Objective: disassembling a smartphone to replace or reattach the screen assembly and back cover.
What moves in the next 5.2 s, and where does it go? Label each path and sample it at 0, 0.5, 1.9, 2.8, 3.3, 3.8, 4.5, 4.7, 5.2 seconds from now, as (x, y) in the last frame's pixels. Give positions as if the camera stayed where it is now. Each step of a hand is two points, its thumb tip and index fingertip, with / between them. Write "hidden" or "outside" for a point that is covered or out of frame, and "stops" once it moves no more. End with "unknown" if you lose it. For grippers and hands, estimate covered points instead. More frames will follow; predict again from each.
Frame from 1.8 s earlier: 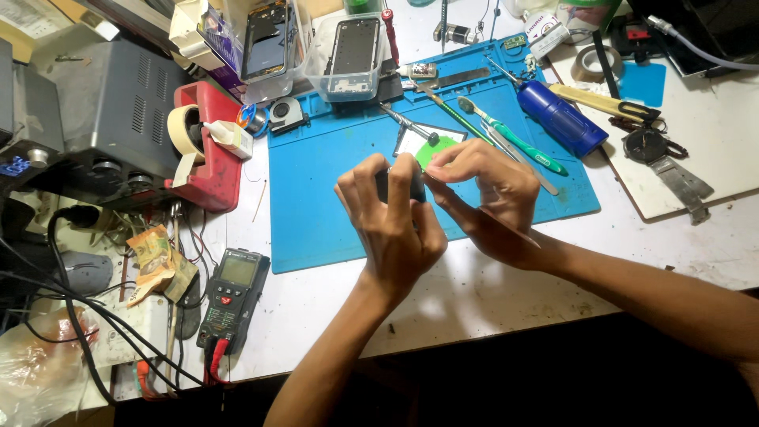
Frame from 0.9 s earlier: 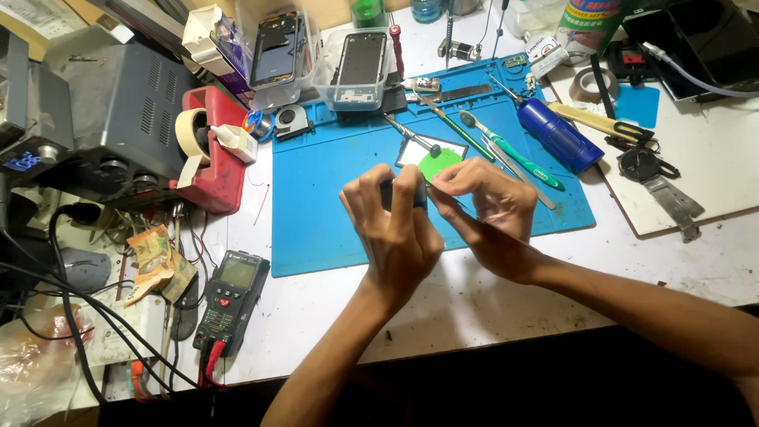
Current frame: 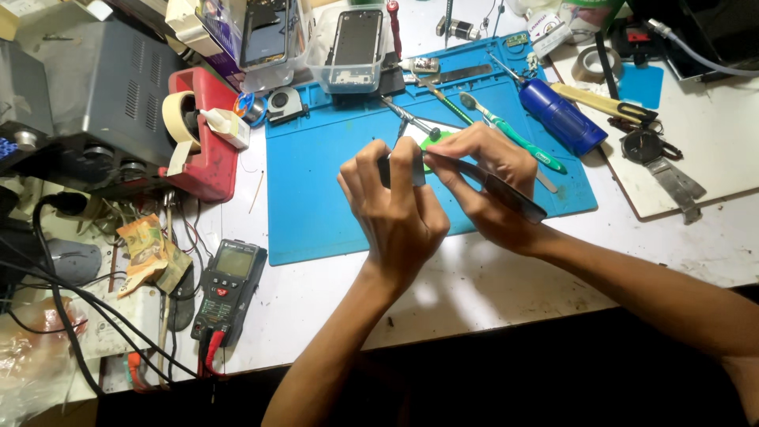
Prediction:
black smartphone: (401, 172) (405, 171) (406, 164) (411, 185) (411, 187) (406, 184) (413, 194) (415, 198) (413, 205)
thin black and orange pry card: (492, 186) (493, 189) (485, 191) (520, 192) (517, 197) (505, 198) (522, 218) (530, 211) (514, 222)
left hand: (407, 191)/(418, 147) (403, 182)/(419, 148) (402, 181)/(416, 145) (415, 194)/(432, 170) (416, 195)/(431, 171) (408, 195)/(423, 165) (415, 197)/(437, 189) (423, 203)/(438, 194) (419, 205)/(422, 184)
right hand: (430, 159)/(437, 155) (430, 162)/(440, 162) (437, 189)/(438, 194) (451, 176)/(454, 166) (449, 177)/(452, 171) (438, 172)/(440, 166) (452, 193)/(461, 188) (457, 191)/(468, 190) (453, 193)/(449, 188)

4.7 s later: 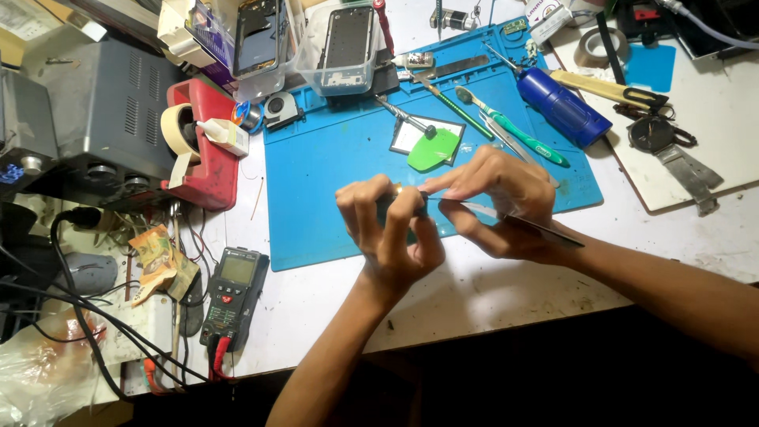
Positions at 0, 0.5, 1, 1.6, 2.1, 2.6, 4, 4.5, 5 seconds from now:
black smartphone: (401, 209) (399, 216) (398, 216) (391, 209) (386, 202) (390, 192) (393, 183) (390, 191) (394, 197)
thin black and orange pry card: (516, 221) (500, 233) (487, 217) (474, 208) (469, 167) (459, 164) (460, 168) (461, 172) (477, 159)
left hand: (410, 214)/(423, 205) (407, 215)/(406, 196) (409, 216)/(405, 196) (412, 213)/(385, 198) (424, 186)/(371, 182) (418, 182)/(380, 167) (389, 200)/(400, 161) (355, 208)/(390, 158) (371, 210)/(396, 167)
right hand: (441, 202)/(451, 201) (437, 204)/(431, 200) (422, 197)/(418, 191) (416, 195)/(406, 192) (416, 196)/(404, 166) (410, 177)/(403, 163) (429, 195)/(433, 197) (430, 195)/(430, 198) (441, 172)/(433, 169)

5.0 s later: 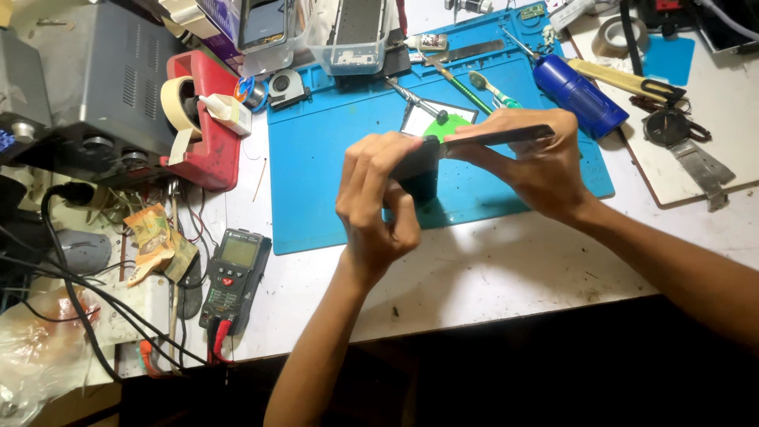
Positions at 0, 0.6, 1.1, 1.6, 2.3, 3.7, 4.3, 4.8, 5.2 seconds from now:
black smartphone: (415, 172) (413, 165) (410, 197) (412, 202) (418, 211) (402, 146) (392, 117) (397, 117) (392, 120)
thin black and orange pry card: (500, 136) (513, 96) (487, 91) (485, 112) (484, 126) (498, 115) (486, 105) (490, 108) (480, 112)
left hand: (390, 186)/(420, 140) (360, 154)/(423, 108) (354, 119)/(448, 121) (366, 127)/(456, 167) (396, 143)/(465, 186) (417, 145)/(419, 125) (411, 124)/(416, 86) (408, 137)/(424, 92) (404, 139)/(422, 92)
right hand: (461, 150)/(455, 146) (469, 130)/(470, 108) (456, 129)/(446, 109) (442, 142)/(449, 135) (446, 165)/(455, 158) (446, 132)/(454, 113) (441, 117)/(439, 106) (442, 105)/(440, 97) (438, 119)/(433, 106)

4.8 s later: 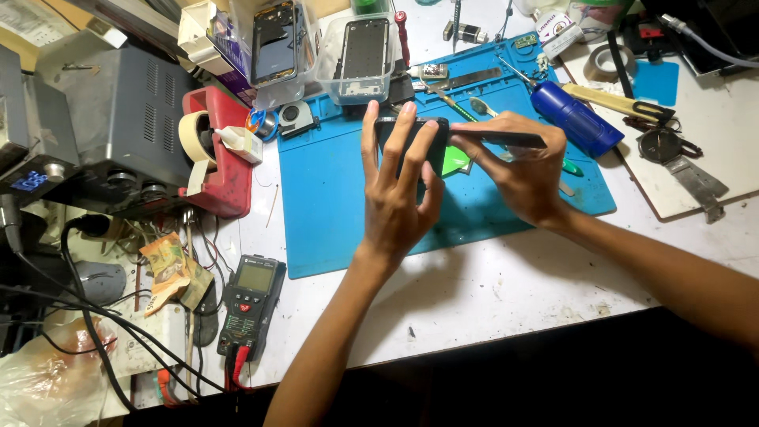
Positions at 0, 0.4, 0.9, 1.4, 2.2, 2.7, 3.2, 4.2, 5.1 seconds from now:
black smartphone: (413, 147) (408, 151) (408, 147) (411, 155) (412, 153) (412, 150) (412, 151) (406, 153) (427, 162)
thin black and orange pry card: (500, 138) (491, 141) (487, 155) (494, 158) (489, 157) (488, 167) (484, 170) (473, 179) (516, 160)
left hand: (423, 164)/(439, 125) (419, 166)/(437, 125) (419, 168)/(438, 129) (418, 170)/(439, 136) (409, 166)/(436, 132) (411, 163)/(438, 128) (429, 156)/(441, 132) (438, 145)/(431, 138) (442, 174)/(420, 147)
right hand: (455, 136)/(454, 129) (451, 148)/(447, 137) (450, 147)/(449, 141) (449, 154)/(448, 149) (447, 162)/(448, 154) (450, 169)/(448, 162) (452, 171)/(453, 165) (450, 187)/(451, 186) (466, 162)/(472, 145)

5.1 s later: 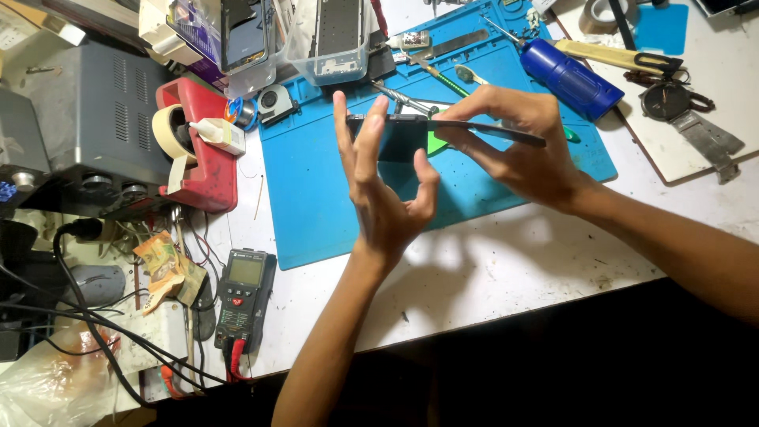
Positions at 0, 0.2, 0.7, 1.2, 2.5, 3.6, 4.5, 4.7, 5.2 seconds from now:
black smartphone: (394, 142) (384, 150) (393, 150) (405, 156) (407, 159) (397, 161) (407, 168) stops
thin black and orange pry card: (492, 132) (482, 143) (490, 138) (497, 146) (500, 134) (486, 132) (483, 138) (484, 139) (459, 132)
left hand: (415, 153)/(380, 127) (428, 143)/(330, 107) (431, 148)/(357, 113) (440, 151)/(375, 123) (449, 155)/(380, 126) (432, 159)/(377, 123) (450, 168)/(410, 127) (451, 169)/(414, 129) (451, 162)/(413, 128)
right hand: (439, 139)/(444, 120) (429, 153)/(430, 138) (441, 151)/(437, 133) (442, 151)/(446, 142) (445, 143)/(453, 138) (433, 142)/(433, 136) (430, 146)/(432, 145) (430, 148)/(433, 149) (429, 167)/(421, 102)

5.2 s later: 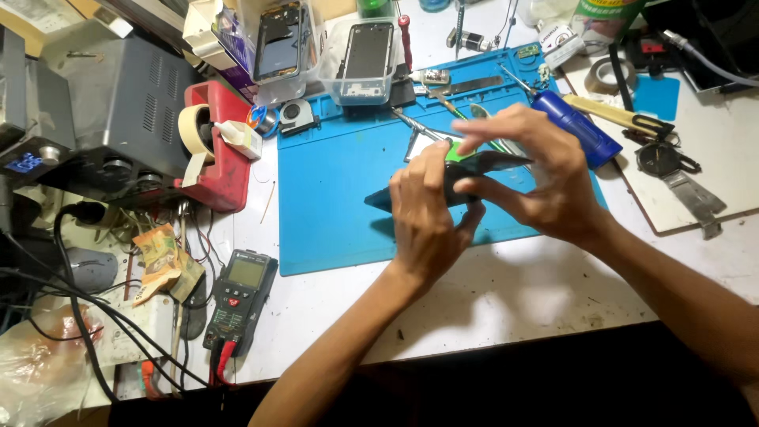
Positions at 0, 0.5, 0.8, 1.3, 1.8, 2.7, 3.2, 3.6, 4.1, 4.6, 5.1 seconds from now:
black smartphone: (429, 187) (413, 182) (426, 137) (418, 115) (363, 152) (379, 163) (375, 162) (374, 161) (374, 158) (364, 145) (369, 149)
thin black and orange pry card: (492, 160) (505, 134) (549, 91) (524, 132) (475, 150) (478, 154) (479, 152) (484, 147) (486, 142) (477, 142) (481, 150)
left hand: (471, 189)/(444, 152) (455, 193)/(440, 122) (460, 180)/(440, 125) (397, 91)/(416, 81) (328, 133)/(379, 109) (369, 143)/(397, 130) (361, 146)/(392, 131) (362, 142)/(399, 130) (359, 134)/(402, 129) (350, 120)/(398, 113) (353, 121)/(406, 126)
right hand: (459, 189)/(462, 129) (449, 158)/(447, 125) (492, 111)/(491, 90) (483, 125)/(487, 112) (444, 166)/(440, 156) (447, 167)/(448, 157) (449, 166)/(446, 157) (449, 163)/(448, 158) (448, 169)/(452, 162) (445, 175)/(442, 161) (438, 177)/(445, 163)

